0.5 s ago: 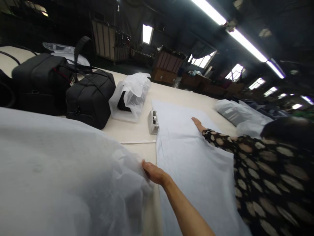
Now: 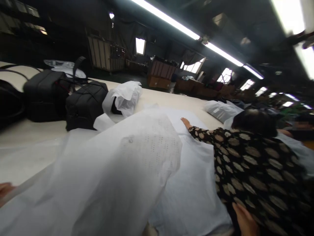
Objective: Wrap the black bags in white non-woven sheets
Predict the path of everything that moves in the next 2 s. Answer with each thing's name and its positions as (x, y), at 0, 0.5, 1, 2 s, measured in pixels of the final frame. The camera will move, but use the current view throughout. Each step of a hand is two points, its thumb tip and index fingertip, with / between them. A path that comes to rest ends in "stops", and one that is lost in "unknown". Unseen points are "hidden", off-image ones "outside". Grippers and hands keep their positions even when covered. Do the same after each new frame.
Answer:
white non-woven sheet: (113, 174) (95, 212) outside outside
black duffel bag with red zipper pull: (120, 190) (105, 214) stops
right hand: (241, 206)/(239, 212) outside/(127, 198) outside outside

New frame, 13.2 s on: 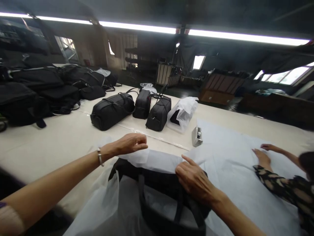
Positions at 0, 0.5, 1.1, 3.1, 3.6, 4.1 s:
white non-woven sheet: (157, 161) (169, 163) (123, 219) (162, 141) (158, 169) (148, 235)
left hand: (146, 153)/(143, 151) (153, 162)/(157, 154) (148, 179)/(161, 161) (153, 123)/(151, 127) unknown
right hand: (180, 175)/(179, 181) (208, 162)/(202, 160) outside/(210, 216) unknown

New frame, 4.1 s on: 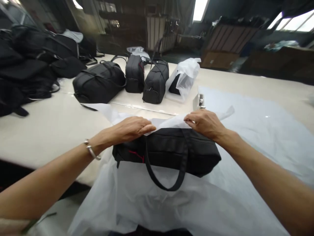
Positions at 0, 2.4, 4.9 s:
white non-woven sheet: (157, 193) (146, 139) (145, 135)
left hand: (154, 126)/(151, 131) (116, 128)/(120, 135) (110, 108)/(116, 126)
right hand: (187, 120)/(185, 119) (181, 120)/(190, 125) (185, 120)/(191, 128)

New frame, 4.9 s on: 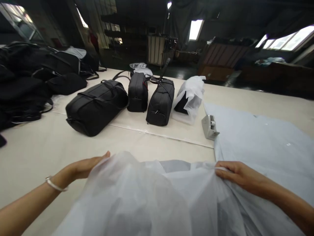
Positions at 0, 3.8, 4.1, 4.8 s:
white non-woven sheet: (162, 200) (168, 195) (129, 153) (213, 201)
right hand: (213, 170)/(221, 179) (197, 166)/(197, 167) (197, 166)/(198, 166) outside

